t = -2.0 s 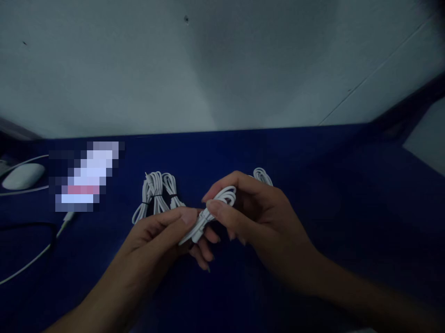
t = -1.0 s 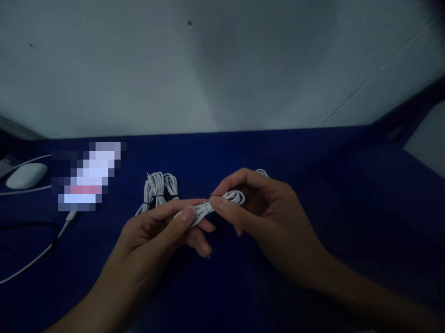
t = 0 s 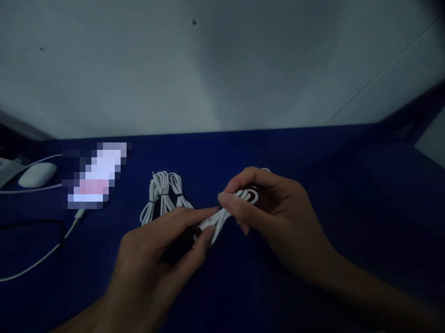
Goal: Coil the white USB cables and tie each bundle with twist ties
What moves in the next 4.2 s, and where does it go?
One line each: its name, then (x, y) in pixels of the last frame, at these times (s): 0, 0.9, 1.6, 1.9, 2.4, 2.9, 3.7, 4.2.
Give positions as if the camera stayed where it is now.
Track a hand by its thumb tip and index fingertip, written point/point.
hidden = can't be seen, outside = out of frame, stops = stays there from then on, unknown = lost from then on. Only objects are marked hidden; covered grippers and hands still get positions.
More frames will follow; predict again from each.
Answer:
coiled white USB cable: (225, 212) (225, 210) (225, 212) (224, 214) (212, 221) (210, 227) (222, 234) (298, 191)
left hand: (220, 230)/(229, 212) (221, 231)/(221, 196) (213, 223)/(222, 208) (217, 228)/(220, 206) (201, 219)/(213, 209) (205, 220)/(214, 202) (190, 209)/(203, 190) (190, 216)/(207, 199)
right hand: (214, 207)/(226, 204) (216, 199)/(231, 203) (213, 211)/(220, 220) (216, 215)/(224, 218) (208, 231)/(208, 231) (201, 245)/(206, 234) (201, 247)/(210, 223) (286, 175)/(289, 176)

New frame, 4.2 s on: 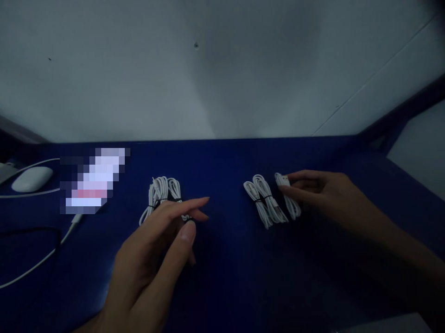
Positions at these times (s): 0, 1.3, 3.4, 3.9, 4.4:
coiled white USB cable: (152, 200) (152, 200) hidden (152, 188) (150, 188)
black twist tie: (151, 206) (151, 206) hidden (154, 188) (152, 187)
coiled white USB cable: (163, 190) (163, 190) (171, 202) (171, 200) (170, 183)
coiled white USB cable: (175, 191) (175, 191) (181, 197) (183, 202) (182, 201)
right hand: (277, 182)/(279, 183) (247, 195)/(270, 194) (188, 231)/(175, 203) (186, 234)/(178, 213) (190, 231)/(180, 209)

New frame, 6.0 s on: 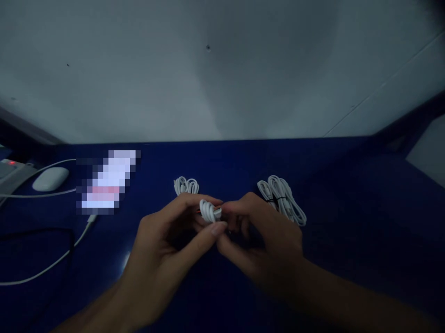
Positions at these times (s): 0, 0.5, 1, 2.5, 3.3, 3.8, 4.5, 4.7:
coiled white USB cable: (211, 213) (213, 224) (222, 219) (214, 213) (214, 215) stops
black twist tie: hidden (223, 229) (229, 221) (226, 218) (224, 218) (228, 226) (229, 218) (230, 216)
left hand: (225, 223)/(228, 210) (220, 219)/(226, 213) (225, 225)/(225, 195) (222, 223)/(220, 208) (226, 222)/(221, 205) (226, 230)/(223, 208) (223, 229)/(219, 209) (226, 227)/(225, 215)
right hand: (221, 220)/(219, 222) (236, 230)/(234, 239) (231, 220)/(238, 234) (233, 202)/(243, 223) (243, 220)/(239, 224) (236, 219)/(227, 228) (228, 211)/(229, 225) (227, 209)/(229, 221)

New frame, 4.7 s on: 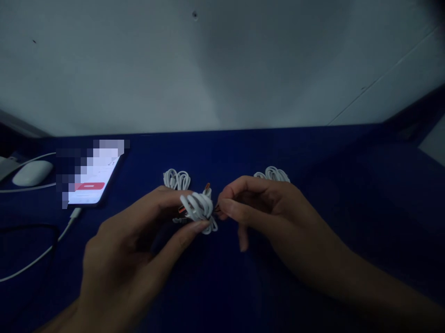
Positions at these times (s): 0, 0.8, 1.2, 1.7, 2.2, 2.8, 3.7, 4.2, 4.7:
coiled white USB cable: (200, 210) (195, 208) (201, 212) (203, 215) (208, 225) (205, 213) (169, 218) (176, 222) (183, 234)
black twist tie: (216, 211) (211, 214) (214, 209) (215, 210) (220, 220) (217, 214) stops
left hand: (212, 224)/(210, 209) (206, 220)/(197, 198) (208, 225)/(203, 203) (207, 230)/(206, 208) (215, 239)/(210, 216) (208, 232)/(209, 199) (174, 190)/(187, 211) (209, 213)/(208, 232) (214, 217)/(220, 234)
right hand: (213, 203)/(216, 217) (219, 208)/(223, 202) (219, 210)/(206, 209) (216, 212)/(219, 205) (216, 218)/(215, 223) (218, 229)/(228, 227) (228, 196)/(237, 208) (219, 222)/(229, 221) (223, 211)/(232, 220)

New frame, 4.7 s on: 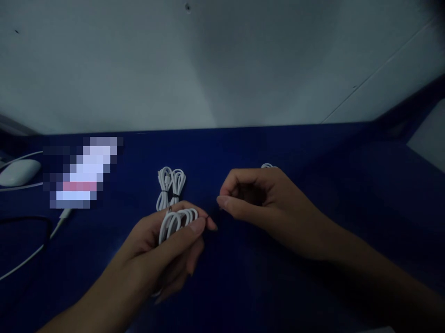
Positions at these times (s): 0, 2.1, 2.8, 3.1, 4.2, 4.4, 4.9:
coiled white USB cable: (175, 231) (212, 236) (209, 222) (207, 237) (209, 242) (214, 239) (212, 229)
left hand: (206, 213)/(212, 231) (206, 220)/(216, 203) (210, 204)/(213, 195) (210, 205)/(217, 199) (207, 204)/(215, 204) (208, 211)/(203, 189) (214, 223)/(218, 206)
right hand: (215, 207)/(224, 216) (224, 217)/(214, 196) (230, 210)/(233, 203) (227, 216)/(225, 217) (221, 219)/(216, 200) (224, 208)/(216, 201) (222, 203)/(226, 226)

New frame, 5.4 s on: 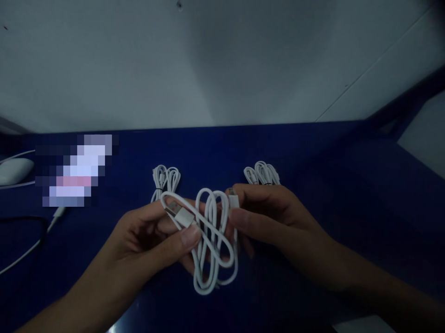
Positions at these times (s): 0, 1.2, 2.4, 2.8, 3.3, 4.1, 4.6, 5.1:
coiled white USB cable: (208, 239) (207, 223) (207, 226) (205, 218) (206, 220) (208, 220) (218, 222) (215, 228)
left hand: (211, 223)/(216, 228) (184, 201)/(200, 191) (196, 218)/(186, 207) (196, 213)/(194, 206) (197, 214)/(208, 205) (204, 218)/(212, 219) (209, 222)/(221, 223) (202, 223)/(216, 219)
right hand: (216, 223)/(228, 240) (225, 191)/(233, 228) (213, 210)/(197, 219) (210, 214)/(205, 239) (220, 199)/(199, 208) (215, 210)/(193, 214) (215, 213)/(197, 223) (216, 211)/(197, 209)

